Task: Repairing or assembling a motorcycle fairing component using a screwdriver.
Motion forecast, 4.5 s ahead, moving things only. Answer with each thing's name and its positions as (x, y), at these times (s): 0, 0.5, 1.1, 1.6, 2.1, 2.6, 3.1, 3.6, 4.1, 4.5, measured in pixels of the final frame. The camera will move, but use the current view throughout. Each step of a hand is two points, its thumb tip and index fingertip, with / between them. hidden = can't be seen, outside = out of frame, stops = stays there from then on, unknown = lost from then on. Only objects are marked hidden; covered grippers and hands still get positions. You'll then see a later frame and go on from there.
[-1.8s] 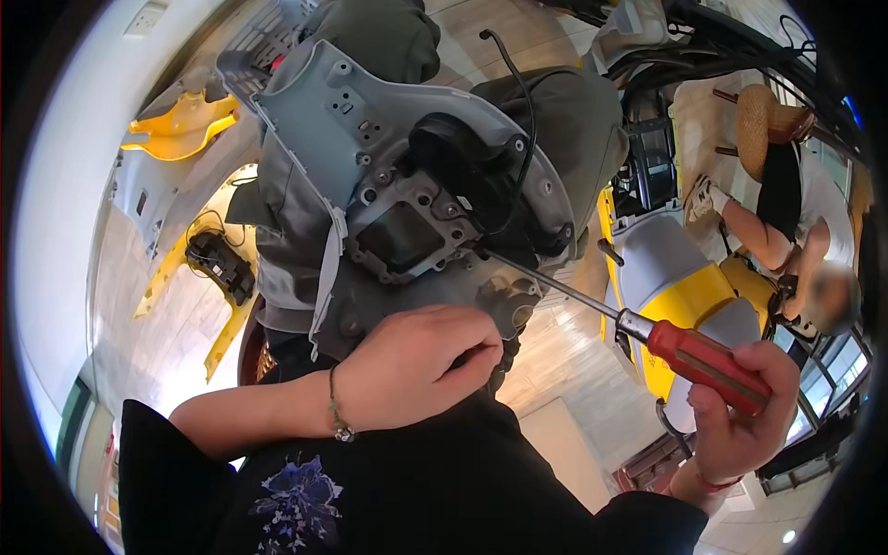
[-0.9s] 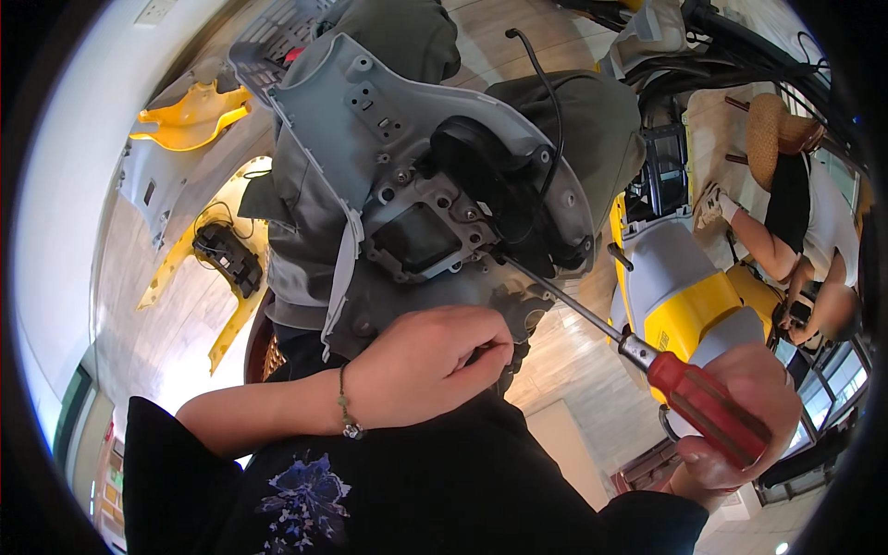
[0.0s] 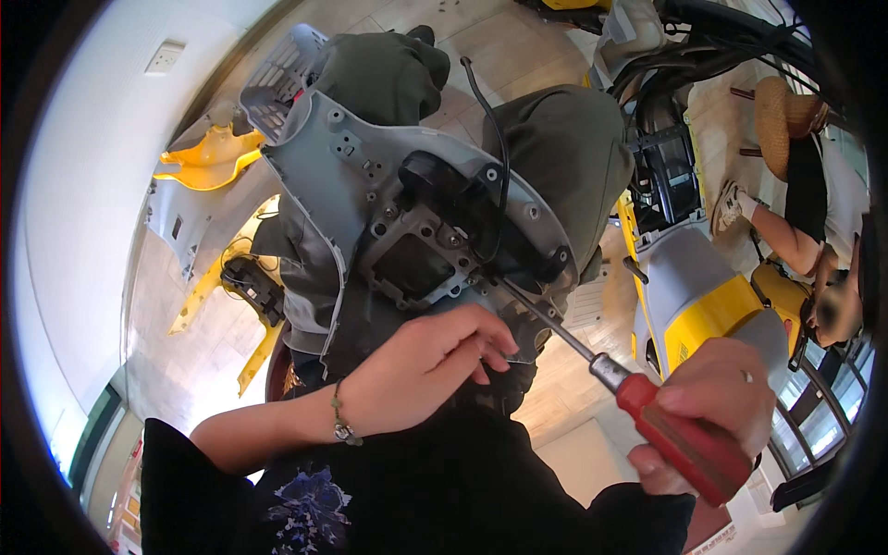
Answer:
red-handled screwdriver: (610, 372) (669, 461) (705, 246) (572, 155) (549, 200) (709, 415) (708, 508) (698, 503) stops
small dark screw: hidden hidden hidden hidden hidden (554, 390) (545, 389) (546, 382) (541, 362) (553, 355)
left hand: (480, 342)/(504, 342) (499, 351)/(516, 352) (499, 355)/(507, 350) (498, 383)/(500, 369) (567, 424)/(575, 420) (541, 380)/(550, 379) (531, 382)/(548, 382) (531, 377)/(550, 372) (527, 352)/(545, 352) (537, 342)/(579, 363)
right hand: (620, 457)/(664, 401) outside/(759, 510) (747, 316)/(735, 266) (663, 242)/(635, 185) (650, 282)/(615, 222) (737, 481)/(737, 443) (776, 470)/(762, 480) unknown

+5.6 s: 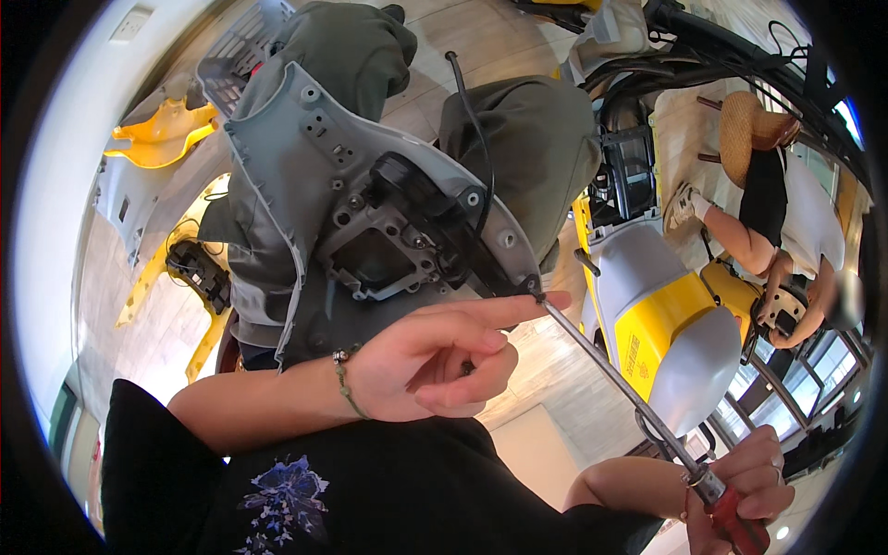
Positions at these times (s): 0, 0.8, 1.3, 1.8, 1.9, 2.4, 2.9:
red-handled screwdriver: (677, 450) (688, 445) (722, 412) (720, 409) (726, 402) (724, 398) (717, 377)
left hand: (496, 332)/(560, 306) (496, 311)/(562, 309) (519, 340)/(563, 341) (518, 334)/(547, 349) (515, 335)/(544, 350) stops
right hand: (714, 554)/(754, 500) outside/(767, 489) (783, 473)/(800, 417) unknown

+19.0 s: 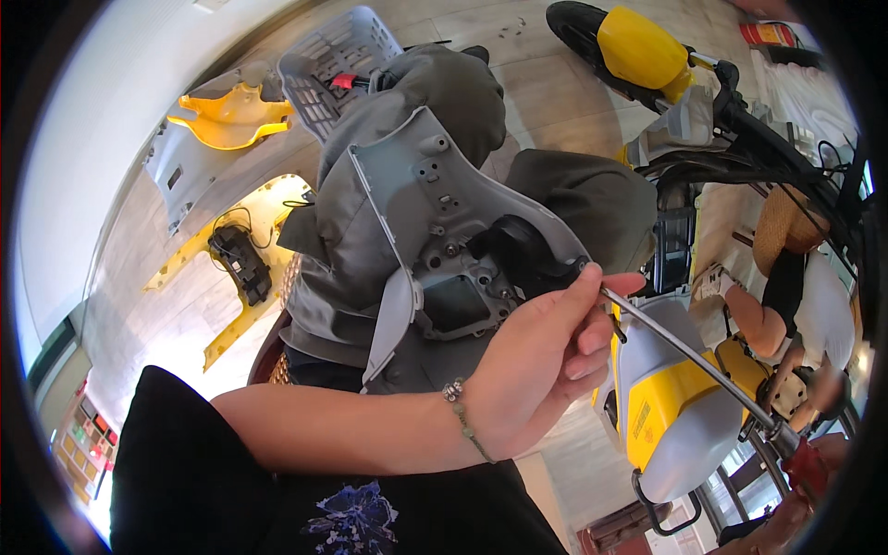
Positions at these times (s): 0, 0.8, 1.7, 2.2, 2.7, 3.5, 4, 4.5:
red-handled screwdriver: (756, 411) (754, 408) (784, 377) (780, 376) (777, 370) (774, 352) (772, 335) (765, 363)
gray plastic fairing with black fittings: (462, 266) (462, 266) (479, 268) (478, 270) (474, 268) (485, 268) (484, 272) (473, 271)
small dark screw: (597, 286) (587, 280) (599, 283) (598, 282) (597, 273) (594, 258) (601, 254) (591, 274)
left hand: (585, 274)/(633, 286) (590, 287)/(627, 273) (615, 394)/(616, 411) (599, 407)/(598, 413) (601, 400)/(603, 407) (587, 426)/(584, 432) (560, 441)/(554, 437) (532, 418)/(531, 424)

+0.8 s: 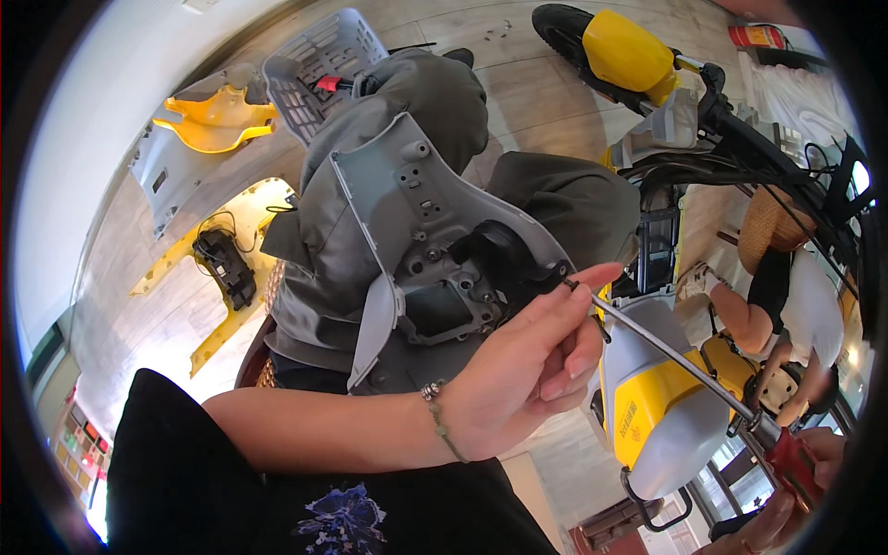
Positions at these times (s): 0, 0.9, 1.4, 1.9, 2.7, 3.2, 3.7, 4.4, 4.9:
red-handled screwdriver: (742, 409) (772, 379) (768, 377) (766, 371) (762, 354) (759, 338) (752, 365) (752, 379) hidden
gray plastic fairing with black fittings: (447, 271) (464, 272) (463, 274) (459, 272) (470, 272) (469, 276) (459, 275) stops
small dark screw: (572, 284) (585, 287) (584, 286) (583, 276) (579, 262) (586, 259) (576, 279) (581, 286) hidden
left hand: (576, 291)/(613, 277) (602, 396)/(603, 413) (586, 409)/(585, 415) (588, 402)/(590, 408) (574, 428)/(572, 434) (547, 443)/(542, 439) (519, 421)/(518, 427) (521, 405)/(523, 419) (517, 403)/(521, 416)

